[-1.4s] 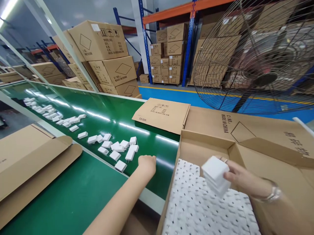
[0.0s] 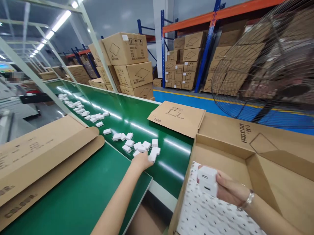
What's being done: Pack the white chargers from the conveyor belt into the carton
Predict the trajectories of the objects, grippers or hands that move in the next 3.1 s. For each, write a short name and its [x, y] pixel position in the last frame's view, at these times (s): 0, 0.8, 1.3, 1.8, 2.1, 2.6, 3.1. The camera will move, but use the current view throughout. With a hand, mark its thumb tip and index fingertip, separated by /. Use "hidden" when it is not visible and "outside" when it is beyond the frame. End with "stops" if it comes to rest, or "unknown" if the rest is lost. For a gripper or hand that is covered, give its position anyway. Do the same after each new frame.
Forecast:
pair of white chargers: [152, 157] [164, 173] [179, 193] [166, 207] [165, 208] [183, 156] hidden
pair of white chargers: [156, 146] [156, 146] [156, 146] [167, 152] [162, 154] [223, 151] [250, 161]
left hand: [152, 163]/[149, 156] [167, 184]/[167, 170] [187, 202]/[186, 187] [172, 226]/[169, 200] [173, 213]/[175, 201] [186, 161]/[185, 154] [218, 162]/[205, 165]

